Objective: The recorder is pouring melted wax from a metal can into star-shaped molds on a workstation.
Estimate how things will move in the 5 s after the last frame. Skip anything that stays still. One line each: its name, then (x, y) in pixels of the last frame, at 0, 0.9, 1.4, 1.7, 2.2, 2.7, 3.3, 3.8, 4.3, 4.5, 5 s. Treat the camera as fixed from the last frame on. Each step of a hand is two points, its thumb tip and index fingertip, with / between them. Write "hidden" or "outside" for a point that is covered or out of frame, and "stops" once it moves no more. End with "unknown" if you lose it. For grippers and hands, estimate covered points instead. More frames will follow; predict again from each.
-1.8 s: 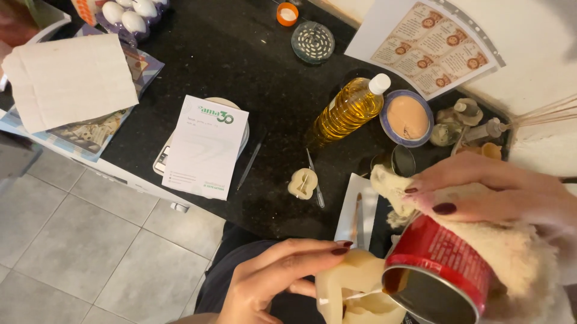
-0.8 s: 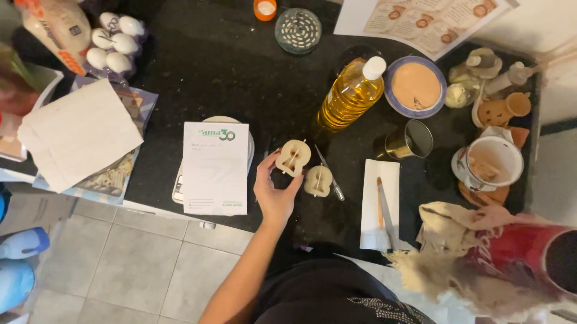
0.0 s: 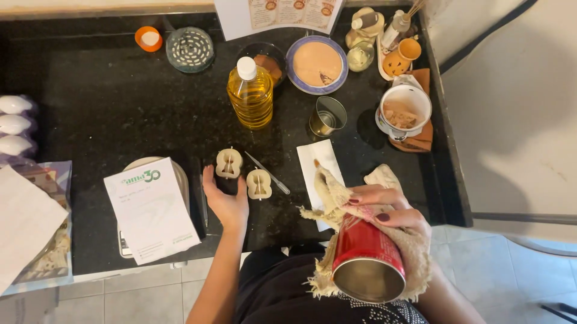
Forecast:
red metal can: (368, 259) (319, 238) (284, 242) (237, 255) (231, 245) (235, 235) (231, 240) (234, 242) (236, 248) stops
frayed cream cloth: (347, 225) (318, 269) (295, 266) (270, 240) (259, 224) (265, 220) (261, 223) (258, 238) (255, 264) stops
bottle of yellow oil: (251, 95) (251, 95) (251, 95) (251, 95) (251, 95) (251, 95) (223, 91) (176, 82) stops
dark glass bowl of brown wax chunks: (266, 66) (266, 66) (266, 66) (266, 66) (266, 66) (266, 66) (266, 66) (242, 65) (252, 122) stops
left hand: (242, 177)/(209, 166) (322, 262)/(299, 207) (302, 260)/(278, 213) (237, 263)/(226, 223) (225, 252)/(218, 223) (245, 239)/(222, 207) (241, 241)/(218, 210) (241, 246)/(222, 220) (251, 256)/(220, 224) stops
right hand: (362, 261)/(377, 219) (313, 267)/(308, 217) (329, 180)/(318, 156) (296, 47)/(294, 42) (253, 67)/(252, 63) (251, 56)/(254, 49) (236, 109)/(203, 64) (226, 65)/(222, 30) (252, 114)/(248, 112) (257, 128)/(242, 125) (261, 129)/(249, 126)

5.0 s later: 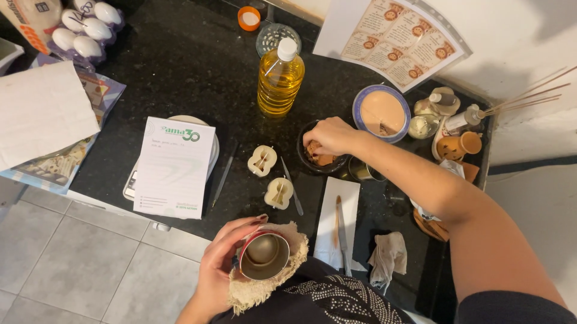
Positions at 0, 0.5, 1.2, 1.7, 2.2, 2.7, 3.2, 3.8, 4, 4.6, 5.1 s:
red metal can: (264, 255) (265, 254) (261, 255) (262, 255) (262, 255) (263, 256) (265, 256) (268, 257) (267, 256) (284, 259) (311, 138)
frayed cream cloth: (270, 282) (270, 282) (266, 284) (266, 284) (266, 285) (267, 286) (268, 286) (271, 287) (270, 287) (294, 225) (310, 167)
left hand: (271, 271)/(260, 224) (270, 272)/(259, 224) (267, 272)/(256, 225) (267, 272)/(257, 226) (269, 275)/(257, 226) (267, 274)/(257, 226) (269, 275)/(259, 227) (272, 277)/(262, 227) (272, 276)/(262, 226) (285, 267)/(270, 224) (315, 160)/(295, 125)
right hand: (318, 151)/(309, 144) (322, 159)/(323, 154) (324, 141)/(328, 142) (334, 140)/(345, 135) (326, 140)/(323, 139) (326, 157)/(326, 155) (316, 159)/(309, 151) (318, 158)/(317, 154) (322, 160)/(320, 155) (333, 152)/(334, 148) (363, 127)/(364, 119)

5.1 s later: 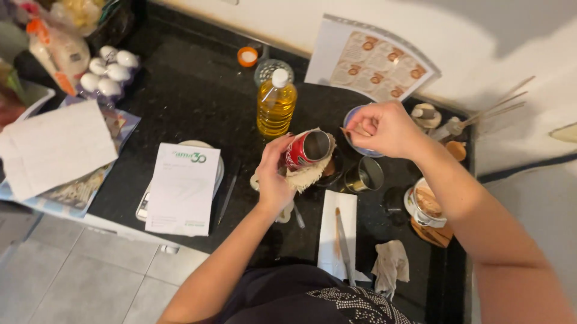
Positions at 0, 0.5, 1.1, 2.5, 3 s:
red metal can: (307, 148) (293, 141) (207, 240) (251, 297) outside
frayed cream cloth: (308, 174) (298, 168) (236, 254) outside outside
left hand: (313, 167)/(293, 138) (304, 164)/(279, 131) (246, 252)/(209, 204) outside/(247, 261) outside/(276, 304)
right hand: (353, 136)/(354, 130) (356, 104)/(352, 102) (313, 173)/(325, 173) outside/(298, 267) outside/(272, 302)

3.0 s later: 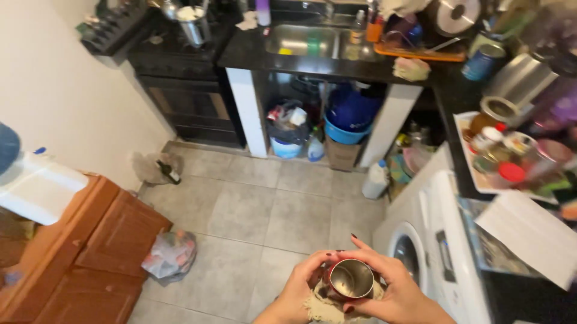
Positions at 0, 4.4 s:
red metal can: (349, 279) (358, 244)
right hand: (348, 311)/(340, 253) (395, 263)/(395, 247)

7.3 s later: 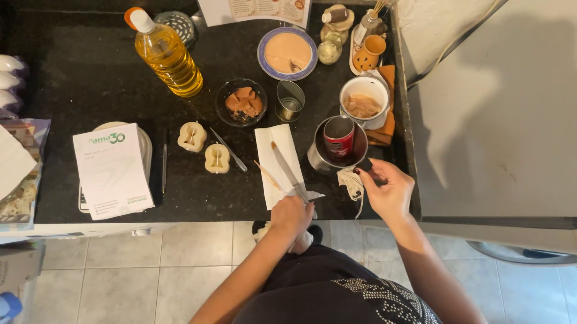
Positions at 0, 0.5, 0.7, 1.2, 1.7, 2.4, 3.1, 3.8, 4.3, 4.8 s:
red metal can: (339, 136) (346, 141) (346, 139) (351, 138) (328, 145) (334, 136) (319, 152) (352, 160) (357, 149) (357, 149)
frayed cream cloth: (298, 241) (305, 250) (302, 252) (305, 251) (292, 248) (263, 261) (257, 260) (268, 259) (302, 218) (292, 240)
small steel saucepan: (338, 144) (341, 142) (343, 145) (350, 140) (325, 144) (329, 135) (316, 154) (352, 162) stops
wax-tipped table knife: (290, 174) (308, 173) (308, 173) (308, 177) (304, 181) (267, 181) (248, 163) (295, 151) (403, 129) (448, 95)
folded white paper towel: (279, 167) (336, 164) stops
left hand: (313, 205)/(299, 212) (318, 214)/(303, 220) (314, 215)/(305, 229) (308, 218)/(313, 226) (286, 206)/(290, 214) (270, 216)/(274, 227) (263, 216)/(268, 229) (276, 216)/(280, 228) (328, 249)/(327, 253) (286, 245)/(294, 221)
right hand: (361, 171)/(368, 159) (361, 170)/(370, 159) (364, 172)/(372, 162) (369, 168)/(378, 158) (344, 169)/(351, 160) (348, 164)/(356, 154) (333, 180)/(341, 171) (369, 187)/(376, 176) (346, 222)/(345, 210) (433, 195)/(425, 189)

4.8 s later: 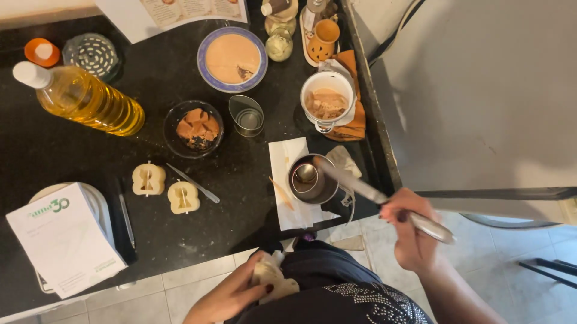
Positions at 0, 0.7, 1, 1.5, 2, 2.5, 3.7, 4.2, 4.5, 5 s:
red metal can: (307, 177) (321, 173) (326, 174) (329, 180) (324, 181) stops
frayed cream cloth: (273, 279) (254, 192) (258, 190) (257, 187) (314, 151) (312, 157) stops
wax-tipped table knife: (379, 198) (344, 199) (350, 206) (352, 205) (343, 207) (351, 197) (358, 190) (351, 188) (356, 188) (348, 190)
left hand: (268, 287)/(272, 256) (256, 197)/(253, 182) (258, 197)/(256, 183) (253, 193)/(245, 189) (306, 167)/(313, 145) (299, 181)/(323, 154) (302, 188)/(324, 158) stops
right hand: (399, 213)/(390, 207) (350, 217)/(346, 208) (345, 215)/(344, 205) (349, 217)/(348, 207) (349, 221)/(343, 214) (354, 209)/(350, 199) (356, 193)/(363, 189) (344, 192)/(352, 189) (349, 191)/(358, 188) (342, 194)/(348, 190)

